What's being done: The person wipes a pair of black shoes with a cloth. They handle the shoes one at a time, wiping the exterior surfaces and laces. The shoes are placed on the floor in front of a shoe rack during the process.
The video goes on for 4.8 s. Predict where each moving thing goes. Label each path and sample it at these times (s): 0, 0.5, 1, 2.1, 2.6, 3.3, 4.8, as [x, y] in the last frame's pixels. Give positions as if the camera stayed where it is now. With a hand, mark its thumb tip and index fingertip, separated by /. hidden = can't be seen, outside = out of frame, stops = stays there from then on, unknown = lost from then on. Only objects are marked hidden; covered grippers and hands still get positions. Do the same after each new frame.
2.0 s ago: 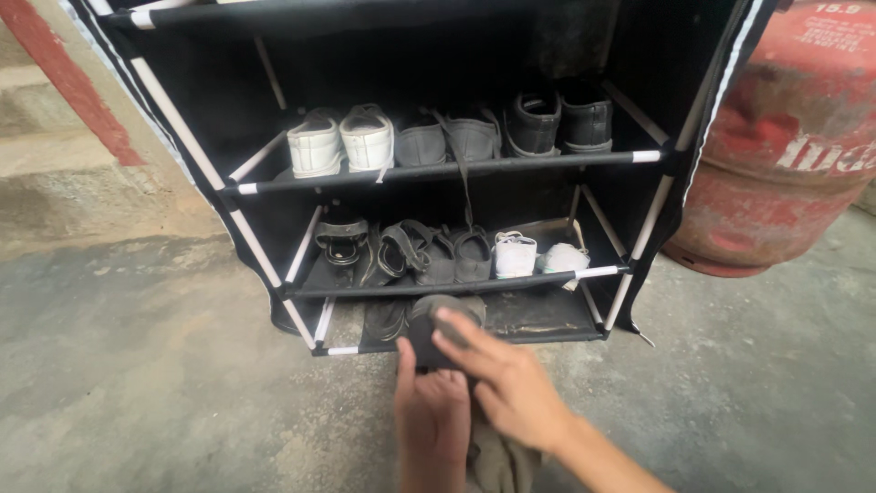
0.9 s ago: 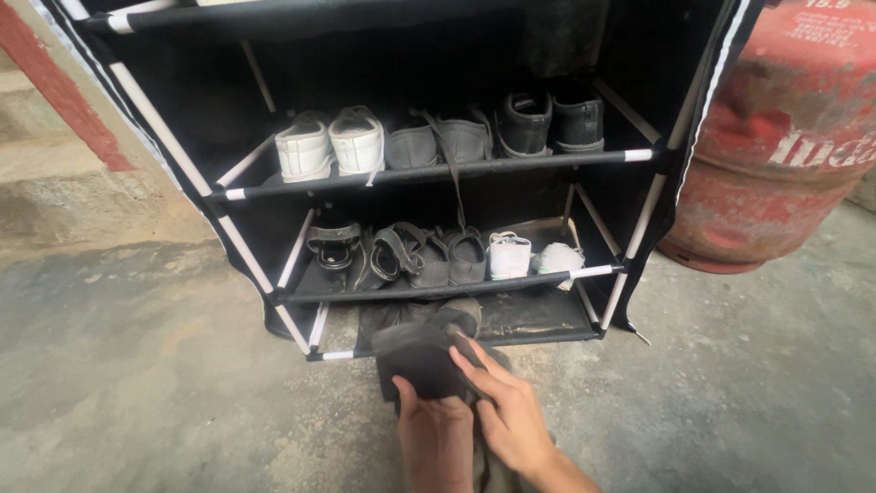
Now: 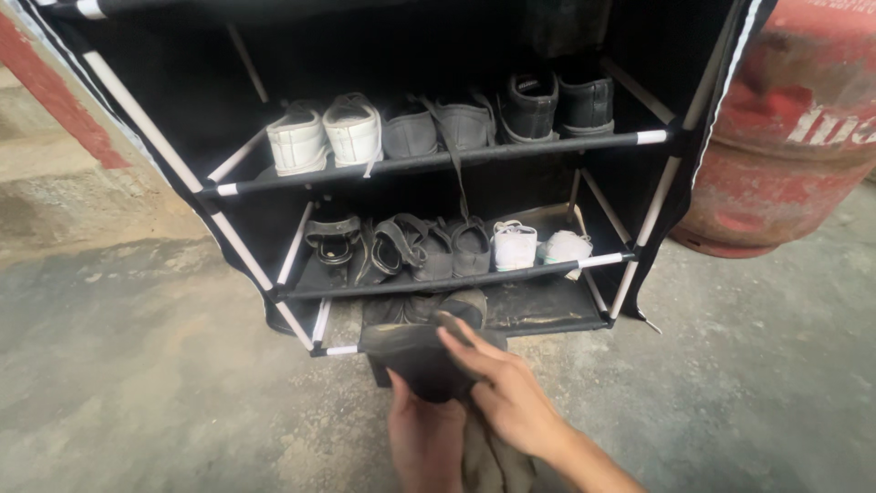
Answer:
black canvas shoe: [427, 359] [438, 352] [457, 357] [396, 409] [387, 398] [411, 405] [395, 292]
olive green cloth: [493, 452] [492, 462] [503, 446] [460, 463] outside [453, 480] [495, 405]
left hand: [393, 370]/[416, 341] [412, 365]/[428, 345] [423, 366]/[440, 340] [362, 328]/[392, 344] [342, 344]/[366, 362] [377, 353]/[389, 354] [366, 252]/[353, 265]
right hand: [494, 396]/[442, 337] [502, 415]/[453, 357] [521, 393]/[496, 335] [467, 394]/[397, 360] [433, 425]/[379, 381] [458, 382]/[430, 358] [454, 286]/[401, 256]

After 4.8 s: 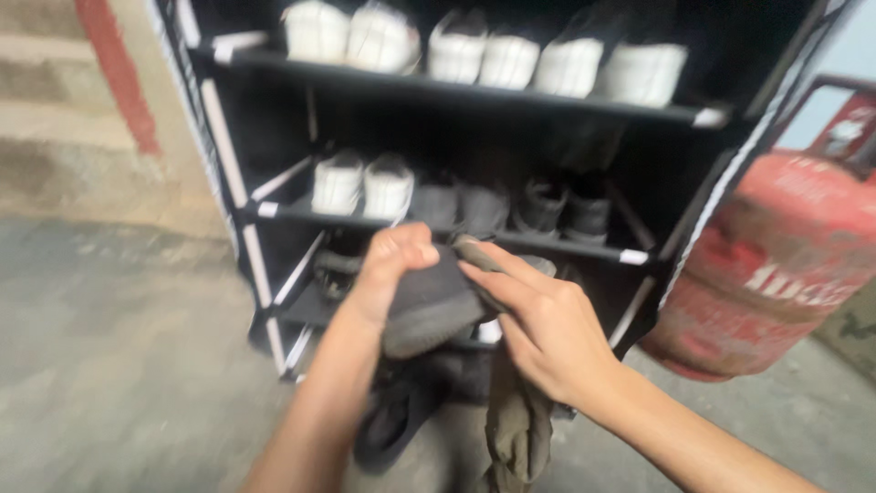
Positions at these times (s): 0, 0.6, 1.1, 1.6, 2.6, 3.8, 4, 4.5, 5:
black canvas shoe: [441, 299] [489, 218] [498, 214] [515, 219] [513, 253] [483, 294] [500, 293] [483, 293] [499, 280]
olive green cloth: [517, 411] [538, 304] [582, 304] [594, 305] [644, 354] [573, 335] [591, 372] [556, 337] [582, 373]
left hand: [428, 258]/[411, 266] [453, 173]/[443, 184] [463, 176]/[457, 189] [488, 178]/[463, 195] [461, 211]/[424, 225] [490, 247]/[447, 246] [497, 255]/[460, 255] [508, 235]/[475, 249] [465, 220]/[473, 249]
right hand: [504, 306]/[468, 269] [561, 230]/[518, 167] [601, 214]/[555, 155] [622, 211]/[585, 153] [641, 231]/[605, 189] [589, 302]/[529, 249] [599, 278]/[545, 247] [580, 308]/[536, 236] [576, 280]/[544, 229]

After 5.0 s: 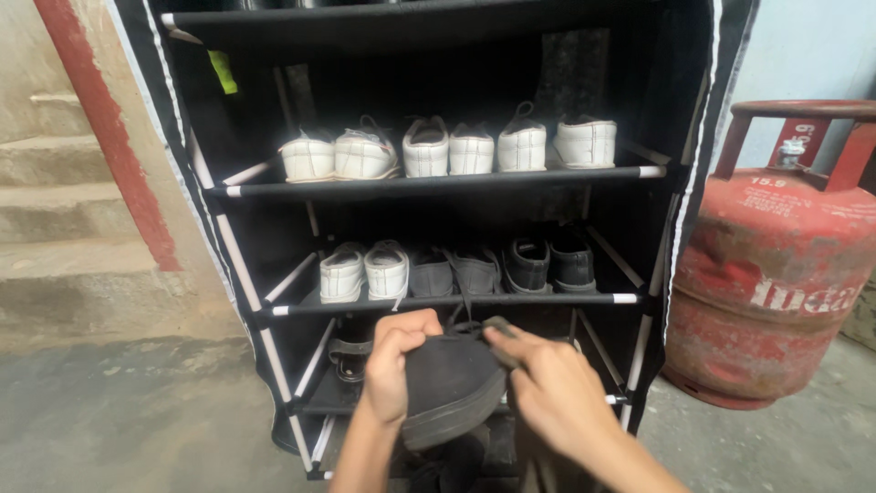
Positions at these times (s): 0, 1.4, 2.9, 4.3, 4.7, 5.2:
black canvas shoe: [452, 383] [450, 372] [478, 418] [440, 342] [446, 345] [441, 349]
olive green cloth: [541, 459] [539, 425] [559, 465] [406, 362] [411, 359] [414, 376]
left hand: [412, 336]/[426, 359] [384, 307]/[420, 337] [441, 319]/[491, 353] [374, 362]/[450, 340] [337, 368]/[440, 347] [353, 351]/[433, 338]
right hand: [518, 371]/[484, 328] [537, 350]/[495, 299] [509, 365]/[483, 346] [445, 394]/[419, 373] [442, 404]/[418, 375] [445, 409]/[430, 384]

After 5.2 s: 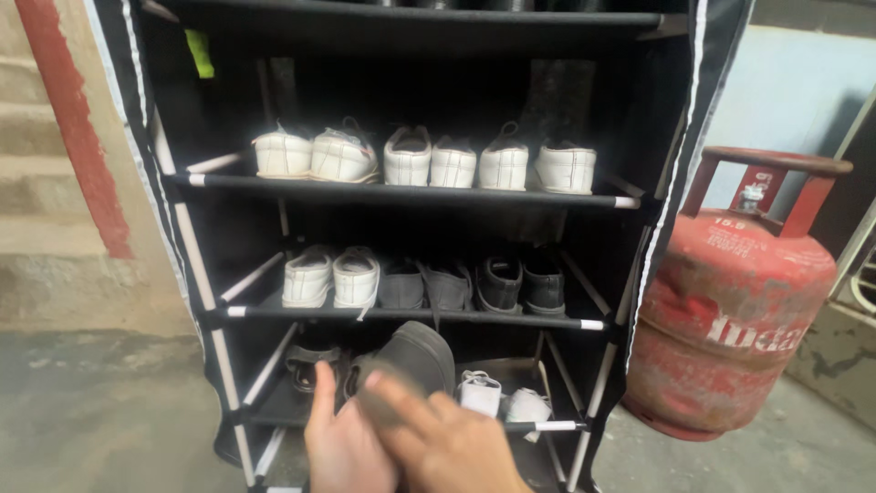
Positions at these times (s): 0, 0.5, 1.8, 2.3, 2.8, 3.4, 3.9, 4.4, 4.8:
black canvas shoe: [413, 363] [421, 396] [393, 384] [438, 398] [424, 355] [427, 390] [394, 406] [410, 361] [398, 371]
olive green cloth: [383, 390] [392, 421] outside [388, 418] outside outside outside outside outside
left hand: [320, 361]/[405, 352] [368, 374]/[411, 381] [357, 390]/[400, 363] [355, 416]/[411, 397] [380, 368]/[427, 343] [412, 400]/[429, 380] [452, 410]/[442, 395] [412, 370]/[409, 346] [406, 383]/[404, 360]
right hand: [414, 426]/[400, 399] [407, 463]/[405, 454] [450, 447]/[424, 384] [392, 462]/[384, 453] [448, 415]/[435, 362] [480, 453]/[476, 400] [467, 423]/[451, 366] [453, 457]/[449, 384] [434, 438]/[424, 358]

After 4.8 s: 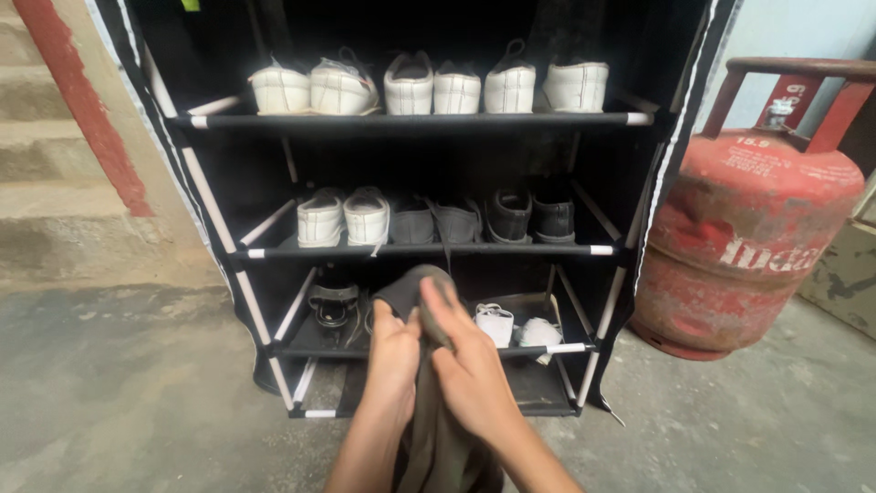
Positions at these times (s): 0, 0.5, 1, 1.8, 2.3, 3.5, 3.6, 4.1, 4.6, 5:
black canvas shoe: [408, 299] [403, 295] [407, 311] [423, 334] [426, 332] [433, 344] [438, 344] [422, 332] [433, 336] [430, 428]
olive green cloth: [438, 425] [423, 401] [430, 412] [430, 408] [439, 377] [468, 429] [475, 431] [467, 424] [487, 445] [478, 430]
left hand: [416, 309]/[413, 289] [357, 289]/[398, 284] [395, 313]/[398, 309] [375, 332]/[407, 326] [383, 334]/[419, 327] [387, 344]/[413, 330] [387, 347]/[413, 332] [367, 344]/[388, 327] [397, 325]/[416, 318] [462, 399]/[458, 401]
right hand: [443, 355]/[432, 282] [435, 407]/[406, 355] [445, 394]/[428, 329] [442, 382]/[416, 323] [449, 356]/[435, 302] [494, 411]/[486, 349] [501, 404]/[504, 345] [495, 386]/[496, 320] [520, 397]/[526, 345] [498, 426]/[460, 384]

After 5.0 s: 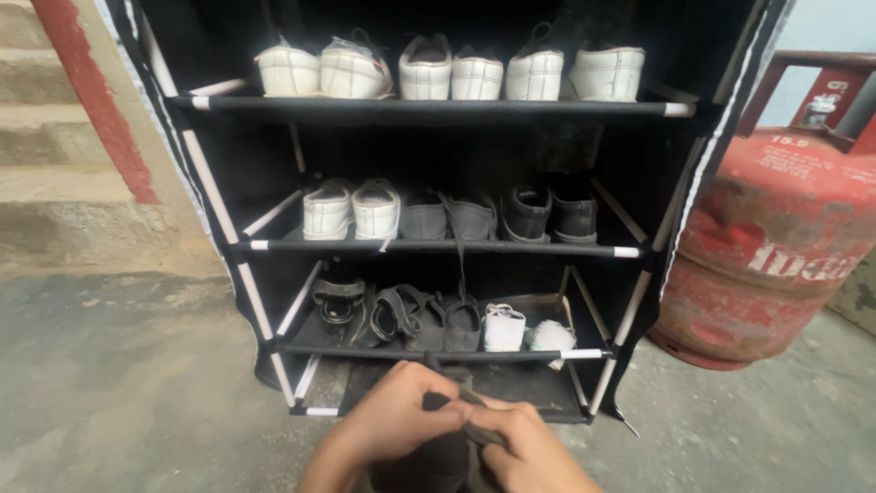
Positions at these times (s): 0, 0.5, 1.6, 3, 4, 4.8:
black canvas shoe: [431, 445] [409, 417] [391, 446] [463, 449] stops
black canvas shoe: [373, 450] [373, 450] [373, 450] [404, 436] [473, 420] [402, 440]
olive green cloth: [482, 445] [488, 460] outside outside outside outside
left hand: [466, 415]/[461, 416] [464, 439]/[446, 443] [457, 423]/[454, 425] [379, 434]/[382, 449] [434, 416]/[461, 411] [449, 433]/[453, 428]
right hand: [504, 442]/[464, 395] [502, 448]/[472, 411] [454, 486]/[452, 434] [524, 481]/[539, 438] [465, 418]/[456, 393] [455, 424]/[428, 400]

